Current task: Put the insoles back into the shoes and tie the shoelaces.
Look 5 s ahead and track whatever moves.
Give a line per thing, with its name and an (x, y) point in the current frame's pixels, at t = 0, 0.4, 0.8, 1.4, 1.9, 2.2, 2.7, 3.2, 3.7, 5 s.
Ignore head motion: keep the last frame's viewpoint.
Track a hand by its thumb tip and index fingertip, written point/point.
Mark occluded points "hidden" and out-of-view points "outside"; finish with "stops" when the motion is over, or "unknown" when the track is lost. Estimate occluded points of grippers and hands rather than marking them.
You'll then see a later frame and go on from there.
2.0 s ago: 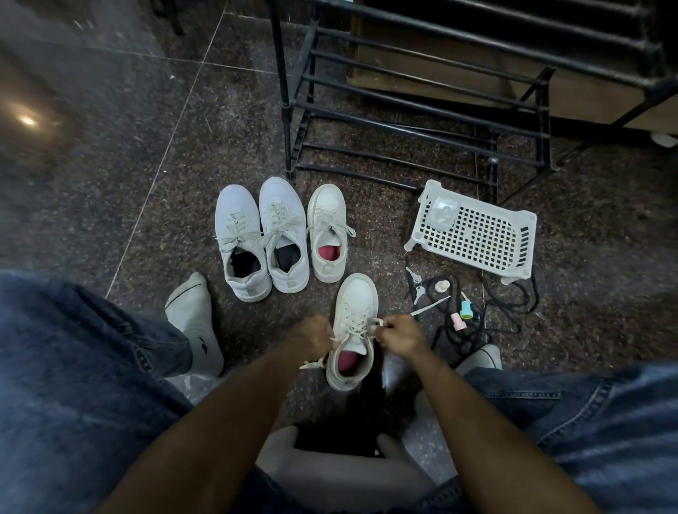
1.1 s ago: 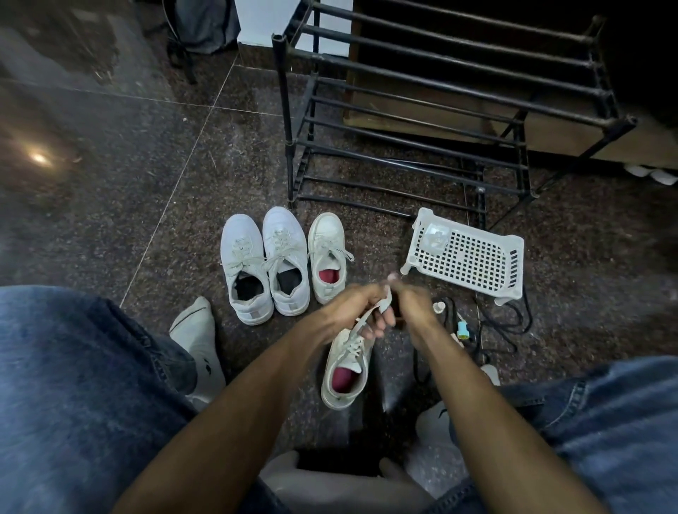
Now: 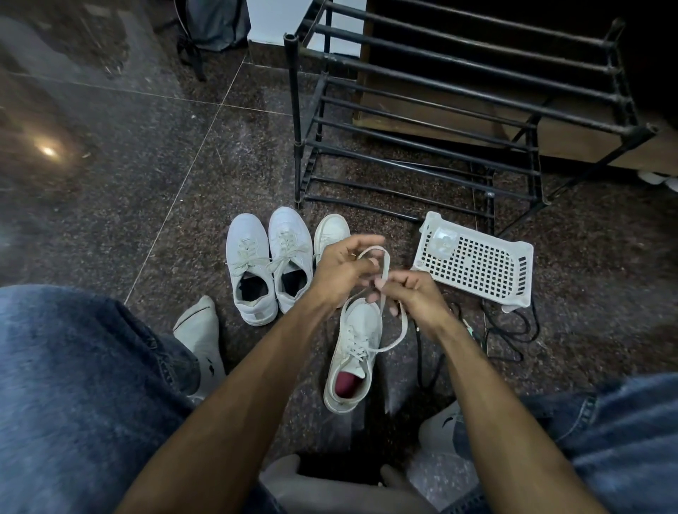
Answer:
left hand: (373, 266)/(383, 241) (377, 309)/(382, 281) (364, 293)/(369, 294) (278, 329)/(276, 322) (327, 352)/(324, 353) (325, 352)/(323, 352) (348, 327)/(353, 318) (384, 370)/(380, 356) (365, 337)/(372, 349) (346, 363)/(348, 359)
right hand: (377, 285)/(370, 289) (382, 278)/(389, 280) (383, 292)/(382, 289) (429, 349)/(426, 341) (379, 362)/(376, 363) (382, 367)/(383, 369) (389, 316)/(384, 319) (393, 315)/(390, 313) (369, 353)/(364, 347) (357, 357)/(359, 360)

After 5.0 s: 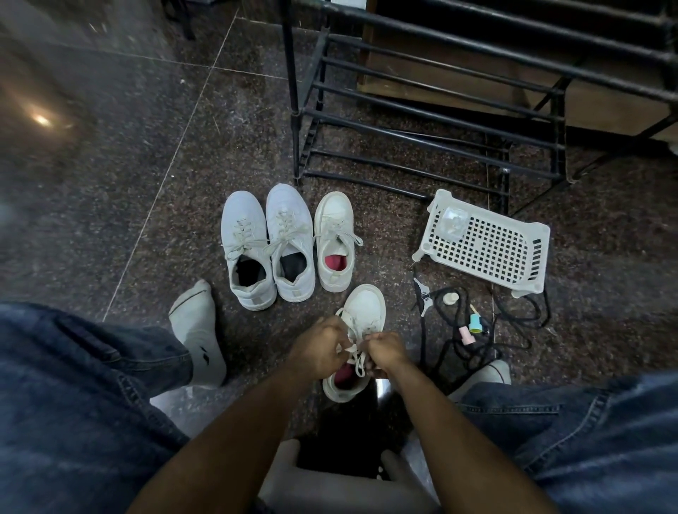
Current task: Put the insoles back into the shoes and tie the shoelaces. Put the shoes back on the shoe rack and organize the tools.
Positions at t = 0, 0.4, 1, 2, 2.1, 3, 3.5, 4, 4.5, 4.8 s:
cream sneaker with pink insole: (356, 342) (355, 342) (356, 342) (356, 342) (356, 342) (353, 344) (354, 344) (356, 339) (373, 296) (376, 293)
left hand: (347, 352)/(350, 348) (353, 346)/(353, 347) (345, 338)/(343, 334) (349, 344)/(352, 339) (349, 344)/(351, 339) (335, 342)/(328, 354) (329, 342)/(323, 352) (338, 306)/(343, 305) (337, 289)/(344, 256) (343, 295)/(344, 282)
right hand: (359, 346)/(361, 349) (353, 347)/(353, 345) (353, 352)/(353, 353) (355, 353)/(356, 348) (354, 353)/(356, 348) (364, 352)/(358, 347) (397, 359)/(396, 344) (327, 391)/(340, 374) (366, 350)/(366, 332) (368, 358)/(369, 344)

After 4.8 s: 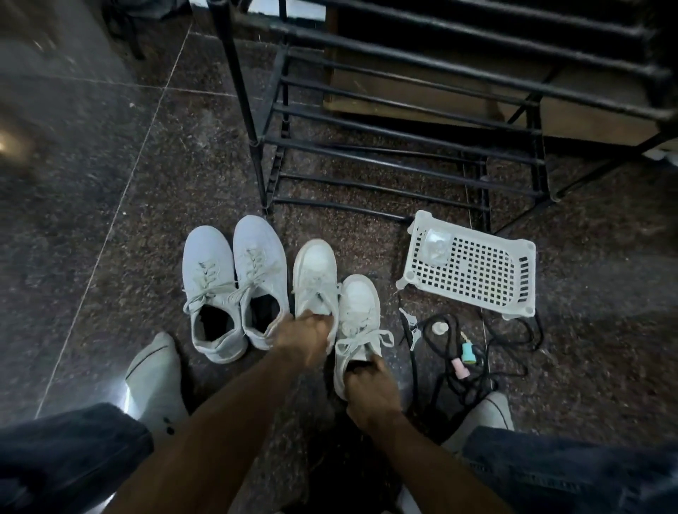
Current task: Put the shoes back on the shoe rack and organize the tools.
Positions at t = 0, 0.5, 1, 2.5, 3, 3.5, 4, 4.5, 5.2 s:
cream sneaker with pink insole: (359, 331) (396, 345) (634, 192) (616, 37) (668, 0) (645, 43) stops
cream sneaker with pink insole: (316, 289) (338, 336) (592, 160) outside outside (603, 6) stops
white sneaker with dark insole: (212, 294) (212, 294) (212, 294) hidden hidden (199, 285) (206, 295) (256, 319) (393, 72)
white sneaker with dark insole: (262, 280) (262, 280) (262, 280) (262, 280) (262, 280) (262, 280) (259, 277) (313, 307) (634, 68)
left hand: (322, 339)/(323, 323) (340, 324)/(333, 312) (640, 112)/(664, 106) (596, 36)/outside (545, 71)/outside (239, 306)/(239, 293) (232, 349)/(232, 339) (277, 321)/(262, 289) (453, 76)/outside
right hand: (356, 411)/(355, 392) (393, 348)/(413, 345) outside (658, 38)/outside (641, 48)/(653, 2) (288, 307)/(283, 293) (267, 338)/(263, 325) (329, 313)/(318, 310) outside

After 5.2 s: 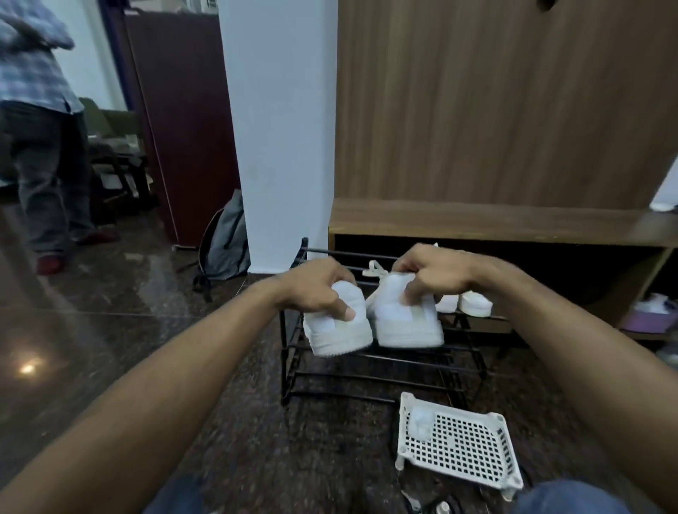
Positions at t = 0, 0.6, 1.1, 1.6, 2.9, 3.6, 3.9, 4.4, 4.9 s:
white sneaker with dark insole: (338, 320) (331, 254) (330, 267) (334, 271) hidden hidden hidden hidden hidden
white sneaker with dark insole: (405, 313) (371, 267) (364, 267) (372, 270) hidden hidden hidden hidden hidden
silver keys: (413, 502) (413, 502) (413, 502) (413, 502) (409, 495) (410, 513) (402, 511) (415, 478) (426, 449)
black-headed key: hidden hidden hidden hidden outside outside outside (479, 469) (439, 457)
left hand: (353, 319)/(354, 305) (338, 269)/(344, 257) (335, 282)/(343, 269) (350, 324)/(352, 295) (397, 508)/(407, 509) outside outside (423, 451)/(425, 448) (424, 434)/(428, 432)
right hand: (407, 300)/(401, 299) (382, 273)/(380, 273) (370, 278)/(367, 270) (398, 334)/(395, 309) (418, 511)/(422, 504) outside outside (478, 478)/(485, 478) (446, 453)/(442, 455)

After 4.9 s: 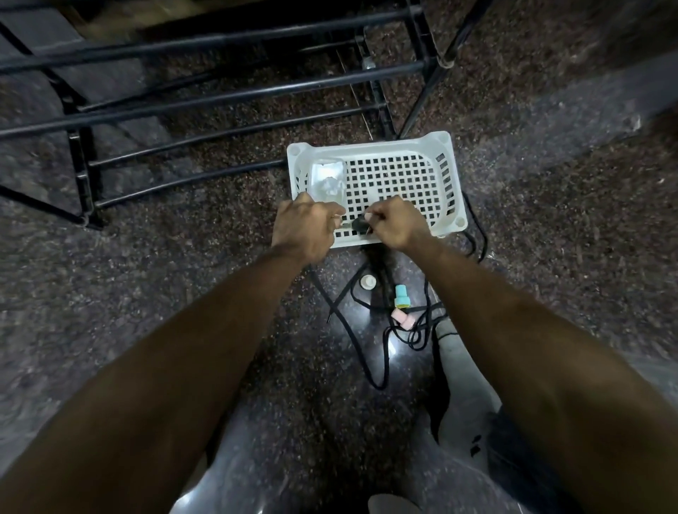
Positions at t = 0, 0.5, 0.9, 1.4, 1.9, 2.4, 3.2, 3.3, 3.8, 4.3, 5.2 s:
small teal bottle: (402, 296) (402, 296) (402, 296) (392, 301) (406, 264) (381, 191) (359, 199) stops
small cream bottle: (368, 282) (368, 282) (368, 282) (368, 282) (373, 272) (365, 236) (352, 182) stops
small pink bottle: (403, 319) (403, 319) (403, 319) (403, 319) (403, 319) (403, 319) (403, 319) (385, 325) (366, 280) (364, 210) (352, 215)
black shoelace: (386, 332) (386, 332) (386, 332) (386, 332) (386, 332) (386, 332) (386, 332) (386, 332) (386, 332) (386, 332) (381, 318)
left hand: (334, 210)/(341, 201) (327, 230)/(340, 220) (299, 301)/(309, 290) (357, 290)/(364, 266) (369, 273)/(373, 257) (361, 174)/(365, 160) (343, 227)/(351, 216) (339, 266)/(347, 259) (310, 220)/(289, 196) (304, 223)/(285, 193) (296, 289)/(298, 281)
right hand: (369, 218)/(364, 220) (386, 219)/(380, 216) (396, 311)/(408, 295) (384, 309)/(398, 292) (398, 274)/(413, 248) (385, 196)/(385, 185) (393, 259)/(393, 255) (393, 310)/(393, 293) (367, 283)/(366, 273) (364, 205)/(369, 205) (384, 317)/(394, 298)

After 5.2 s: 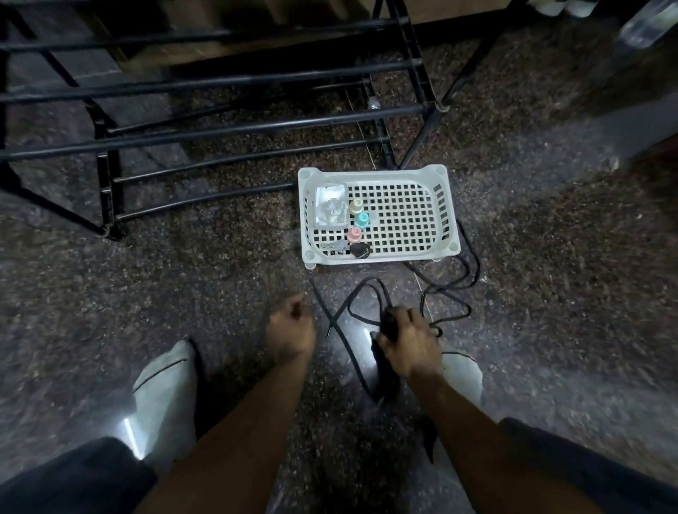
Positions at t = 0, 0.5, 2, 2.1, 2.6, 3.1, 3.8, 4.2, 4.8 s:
black shoelace: (379, 334) (356, 337) hidden hidden hidden hidden hidden hidden hidden
left hand: (300, 303)/(302, 296) (350, 343)/(356, 314) unknown
right hand: (382, 333)/(392, 316) (359, 334)/(358, 336) unknown

